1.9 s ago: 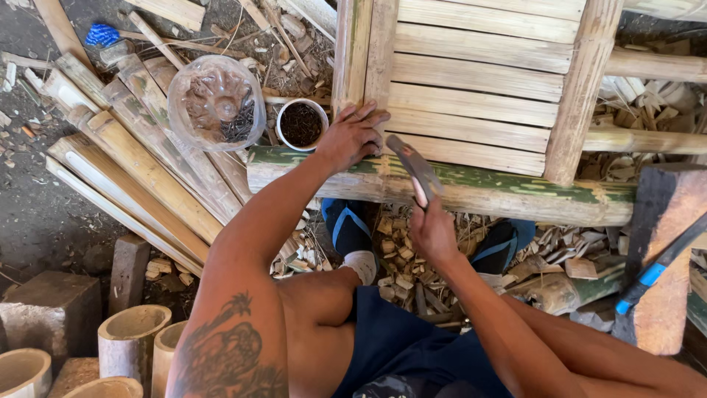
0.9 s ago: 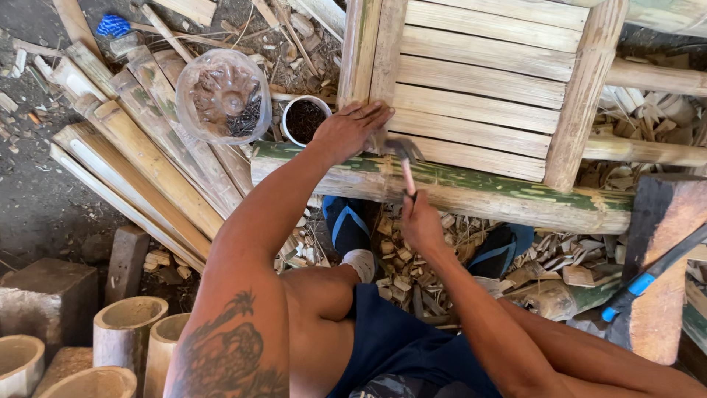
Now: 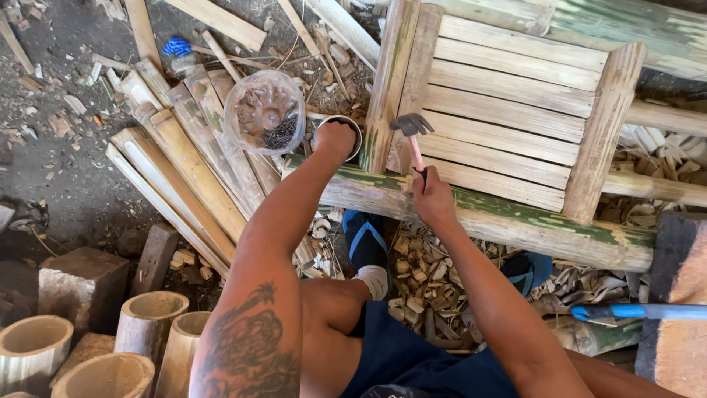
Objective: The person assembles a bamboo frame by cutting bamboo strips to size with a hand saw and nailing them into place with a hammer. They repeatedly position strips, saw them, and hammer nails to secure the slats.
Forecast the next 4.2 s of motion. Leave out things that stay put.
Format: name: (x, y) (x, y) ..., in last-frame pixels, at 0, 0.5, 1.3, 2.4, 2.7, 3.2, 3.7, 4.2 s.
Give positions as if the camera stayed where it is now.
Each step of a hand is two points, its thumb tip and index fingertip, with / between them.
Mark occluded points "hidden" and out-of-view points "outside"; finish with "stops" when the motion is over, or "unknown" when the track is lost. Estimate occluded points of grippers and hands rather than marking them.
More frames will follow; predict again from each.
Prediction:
claw hammer with black-wrapped grip: (418, 157) (426, 159) (478, 68) (478, 60) (468, 49) (501, 103) (500, 119) (500, 119)
left hand: (346, 138)/(344, 141) (354, 124)/(349, 117) (430, 14)/(426, 6) (419, 27)/outside (420, 28)/outside (412, 93)/(423, 71) (269, 195)/(260, 187) (249, 210)/(243, 209)
right hand: (416, 173)/(423, 173) (426, 174)/(429, 174) (479, 85)/(474, 83) (473, 58)/(479, 43) (466, 62)/(478, 44) (510, 124)/(520, 105) (382, 203)/(379, 196) (373, 211)/(372, 203)

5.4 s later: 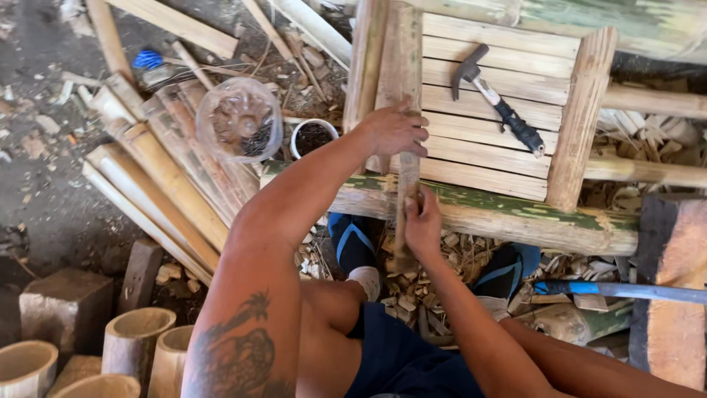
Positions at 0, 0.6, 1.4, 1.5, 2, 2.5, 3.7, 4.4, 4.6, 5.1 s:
machete with blue handle: (635, 291) (635, 291) (635, 291) (635, 291) (635, 291) (635, 291) (674, 255) (690, 244) outside outside
grey-tan bamboo strip: (409, 133) (406, 144) (404, 147) (405, 147) (403, 153) (428, 137) (631, 243) (638, 253) outside outside
left hand: (407, 153)/(420, 156) (409, 155)/(411, 155) (395, 196)/(405, 182) (395, 199)/(407, 183) (399, 199)/(408, 182) (423, 196)/(423, 177) (666, 262)/(646, 217) (599, 252)/(619, 228) (617, 286)/(606, 277) (619, 301)/(619, 285)
right hand: (410, 198)/(418, 184) (400, 198)/(410, 194) (419, 185)/(416, 188) (433, 174)/(429, 175) (461, 159)/(457, 158) (647, 228)/(647, 223) (624, 308)/(630, 304) (636, 300)/(659, 303) (688, 325)/outside (677, 322)/(691, 331)

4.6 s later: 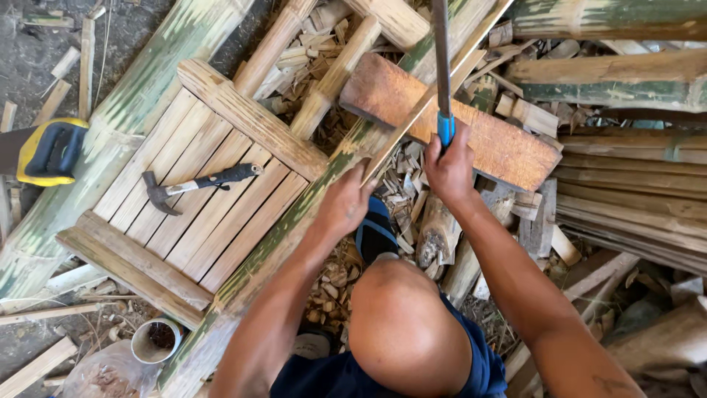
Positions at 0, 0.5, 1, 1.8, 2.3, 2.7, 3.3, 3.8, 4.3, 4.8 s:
machete with blue handle: (442, 61) (437, 75) (470, 54) (458, 42) (390, 64) (351, 168) stops
grey-tan bamboo strip: (433, 93) (441, 87) (464, 74) (418, 141) (288, 197) (76, 299) (79, 321) (81, 318) (48, 340) (55, 359)
left hand: (369, 178)/(367, 173) (389, 179)/(381, 165) (390, 177)/(384, 162) (396, 173)/(391, 168) (313, 190)/(298, 155) (135, 250)/(96, 223) (190, 289)/(153, 265) (196, 292)/(157, 265) (147, 326)/(150, 322) (160, 329)/(166, 325)
right hand: (436, 134)/(450, 119) (443, 130)/(458, 120) (457, 118)/(474, 115) (455, 127)/(470, 116) (414, 132)/(418, 98) (196, 231)/(181, 219) (194, 279)/(176, 265) (195, 277)/(181, 262) (168, 288)/(157, 278) (174, 242)/(167, 237)

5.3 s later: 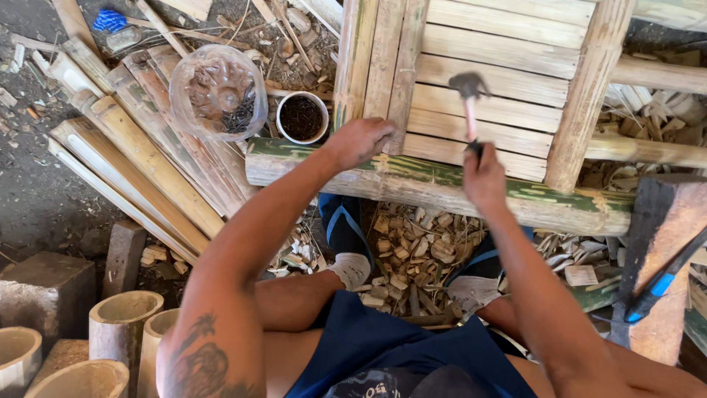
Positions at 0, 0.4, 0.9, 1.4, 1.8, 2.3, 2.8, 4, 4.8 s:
claw hammer with black-wrapped grip: (472, 124) (436, 190) (433, 187) (433, 183) (441, 182) (438, 181) (436, 163) (462, 70) outside
left hand: (390, 137)/(397, 131) (392, 160)/(395, 149) (389, 161)/(392, 148) (387, 156)/(401, 138) (383, 150)/(404, 121) (378, 142)/(404, 112) (376, 123)/(389, 97) (350, 71)/(348, 73) outside
right hand: (472, 153)/(472, 158) (439, 214)/(446, 209) (437, 214)/(442, 202) (437, 209)/(439, 188) (436, 207)/(441, 188) (433, 205)/(442, 183) (434, 186)/(439, 171) (456, 88)/(454, 77) (484, 35)/(493, 17)

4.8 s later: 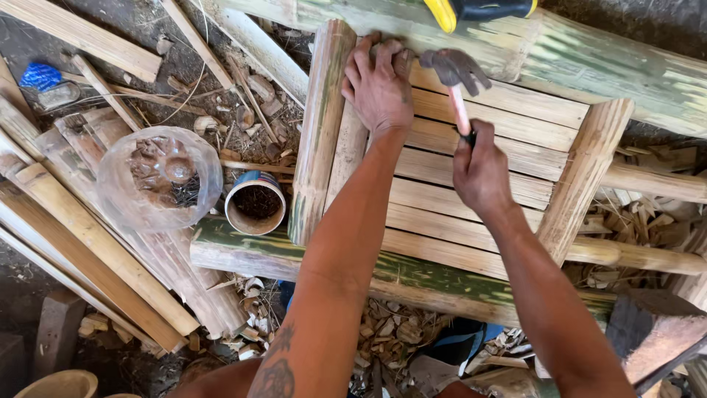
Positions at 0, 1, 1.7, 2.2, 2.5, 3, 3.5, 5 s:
claw hammer with black-wrapped grip: (462, 117) (453, 97) (464, 114) (443, 91) (443, 88) (497, 151) (472, 179) (472, 179)
left hand: (402, 57)/(397, 48) (403, 101)/(377, 64) (397, 100)/(378, 67) (394, 101)/(377, 68) (395, 100)/(377, 68) (386, 128)/(375, 87) (242, 245)/(241, 239) (194, 283)/(181, 268)
right hand: (461, 144)/(472, 128) (453, 120)/(461, 114) (459, 108)/(466, 90) (445, 105)/(451, 90) (442, 105)/(451, 96) (504, 185)/(520, 172) (335, 296)/(332, 285) (337, 314)/(336, 300)

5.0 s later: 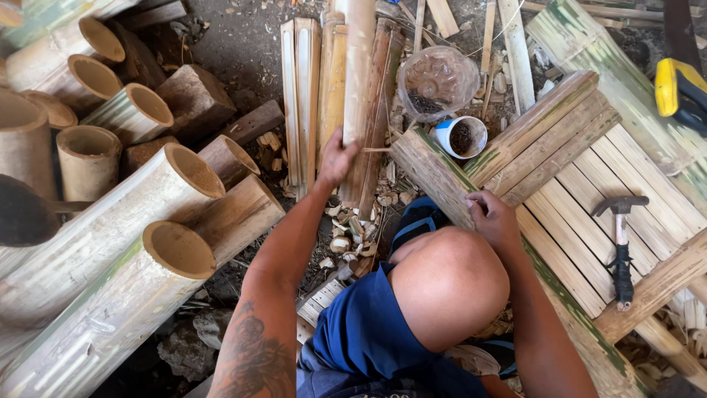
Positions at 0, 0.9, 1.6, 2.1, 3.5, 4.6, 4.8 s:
pinkish-tan bamboo strip: (358, 61) (531, 139) (510, 160) (511, 153) (618, 314) (671, 384) outside
left hand: (363, 135)/(350, 125) (514, 154)/(519, 168) (487, 179)/(500, 185) (479, 187)/(496, 184) (647, 351)/(626, 320) (593, 327)/(600, 317) (599, 372)/(592, 359)
right hand: (469, 201)/(468, 195) (491, 205)/(514, 192) (480, 200)/(486, 201) (532, 188)/(527, 186) outside (637, 393)/(638, 396) outside

